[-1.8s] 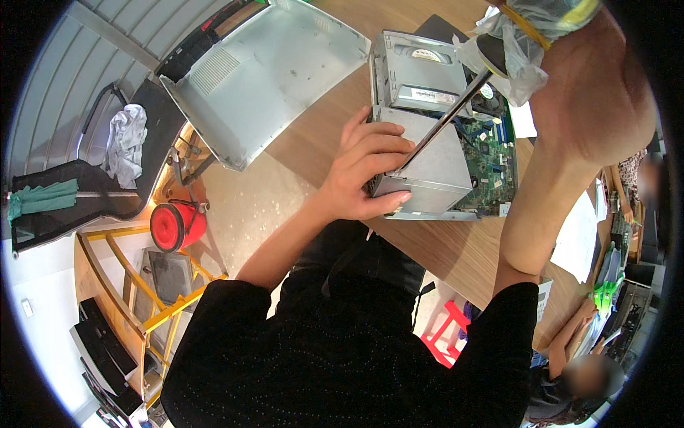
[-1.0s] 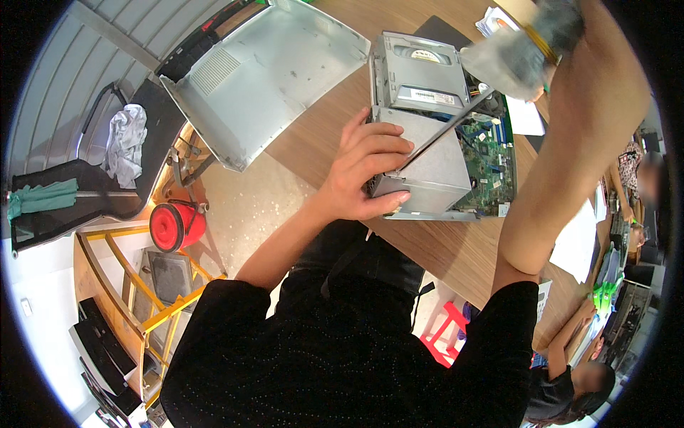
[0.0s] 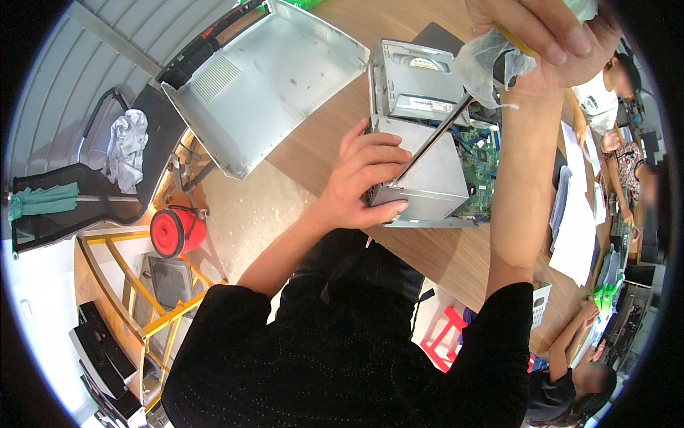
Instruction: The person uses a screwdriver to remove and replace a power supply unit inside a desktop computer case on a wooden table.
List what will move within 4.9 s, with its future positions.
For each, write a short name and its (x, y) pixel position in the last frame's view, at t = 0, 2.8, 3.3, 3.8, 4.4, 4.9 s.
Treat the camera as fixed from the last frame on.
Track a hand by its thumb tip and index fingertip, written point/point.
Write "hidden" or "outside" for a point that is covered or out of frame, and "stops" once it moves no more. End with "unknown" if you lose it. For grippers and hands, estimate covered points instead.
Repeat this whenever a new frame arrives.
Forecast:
long screwdriver with plastic-wrapped yellow handle: (494, 64) (510, 76) (501, 68) (501, 70) (458, 18) (446, 18)
left hand: (402, 203)/(400, 172) (388, 127)/(389, 125) (380, 136)/(385, 130) (383, 133)/(386, 130) (382, 127)/(385, 125) (413, 94)/(413, 91)

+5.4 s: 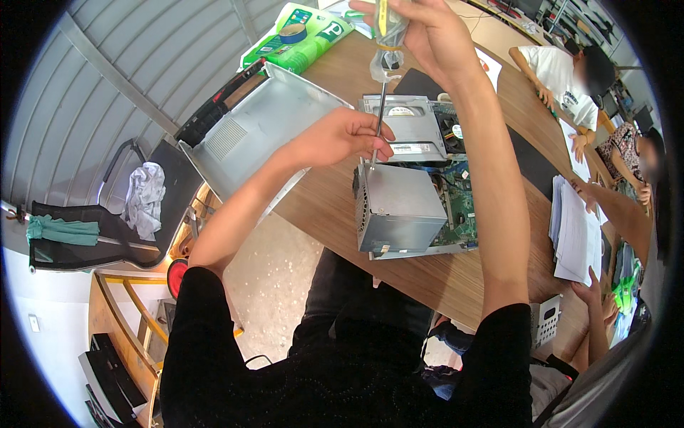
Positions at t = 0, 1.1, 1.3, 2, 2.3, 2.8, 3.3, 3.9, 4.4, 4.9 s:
long screwdriver with plastic-wrapped yellow handle: (386, 64) (409, 70) (396, 67) (398, 73) (397, 73) (400, 77) (402, 78) (393, 79) (377, 76) (370, 96)
left hand: (382, 145)/(393, 142) (396, 136)/(408, 121) (387, 133)/(397, 118) (390, 136)/(399, 129) (389, 132)/(402, 129) (390, 135)/(404, 131) (387, 144)/(396, 140) (383, 139)/(394, 136) (377, 136)/(385, 130) (375, 135)/(386, 135)
right hand: outside outside outside outside/(402, 2) outside outside outside outside outside outside

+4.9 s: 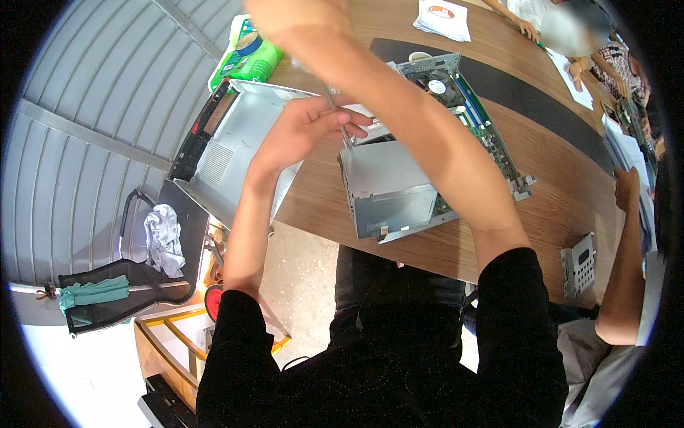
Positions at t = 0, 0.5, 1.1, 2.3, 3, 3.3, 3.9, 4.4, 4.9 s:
long screwdriver with plastic-wrapped yellow handle: (321, 81) (327, 61) (338, 55) (472, 219) (478, 207) (480, 208) (479, 206) (487, 204) (495, 211)
grey metal power supply unit: (390, 185) (390, 185) (390, 185) (406, 167) (402, 170) (400, 170) (395, 171) (411, 179) (410, 192)
left hand: (343, 118)/(356, 115) (349, 120)/(364, 108) (301, 109)/(310, 99) (407, 203)/(392, 143) (379, 196)/(356, 163) (382, 198)/(376, 180) (386, 204)/(379, 192) (366, 191)/(352, 157) (400, 221)/(388, 164)
right hand: outside outside outside (450, 188)/(466, 150) (442, 222)/(467, 154) (446, 224)/(473, 153) (445, 227)/(472, 150) (461, 225)/(470, 149) (468, 224)/(471, 164)

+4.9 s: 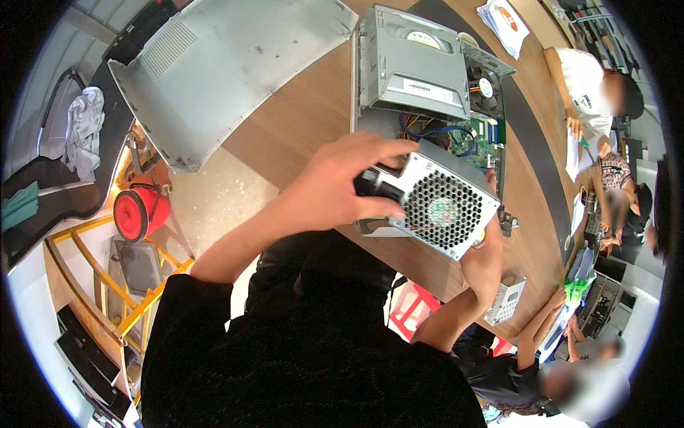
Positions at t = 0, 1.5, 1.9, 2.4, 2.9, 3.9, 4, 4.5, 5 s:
long screwdriver with plastic-wrapped yellow handle: (479, 238) (452, 243) (451, 244) (517, 294) (489, 284) (471, 265) (470, 265) (468, 267) (466, 269)
grey metal power supply unit: (433, 199) (419, 178) (419, 175) (442, 195) stops
left hand: (392, 214)/(413, 145) (278, 42)/(277, 32) (291, 39)/(288, 35) (410, 145)/(411, 136) (417, 145)/(419, 138) (416, 148)/(421, 141) (418, 148)/(422, 141) (418, 144)/(422, 137) (418, 144)/(424, 135)
right hand: (445, 233)/(478, 180) (429, 245)/(463, 198) (431, 246)/(464, 201) (524, 276)/(559, 234) (490, 270)/(522, 227) (466, 244)/(486, 209) (465, 245)/(484, 210) stops

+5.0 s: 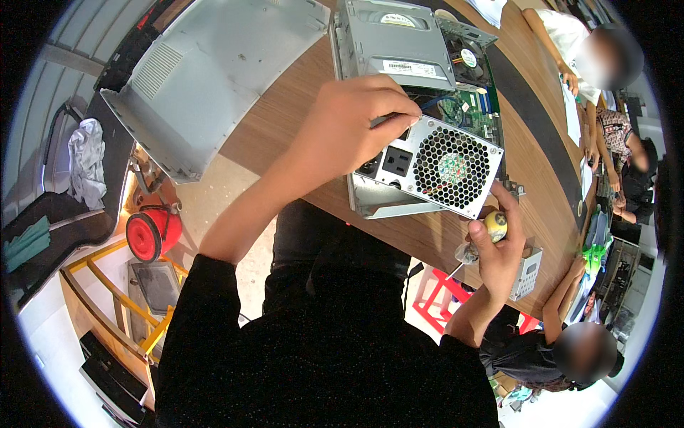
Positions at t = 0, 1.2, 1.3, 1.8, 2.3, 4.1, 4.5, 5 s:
long screwdriver with plastic-wrapped yellow handle: (477, 243) (474, 242) (475, 241) (486, 242) (605, 174) (580, 228) (559, 310) (479, 250)
small silver screw: (419, 119) (417, 123) (418, 122) (425, 118) (451, 131) hidden hidden hidden
left hand: (407, 121)/(411, 111) (409, 124)/(411, 115) (410, 126)/(410, 118) (412, 122)/(419, 112) (441, 131)/(445, 124) (368, 109)/(368, 100) (312, 144)/(313, 138) (355, 158)/(352, 150)

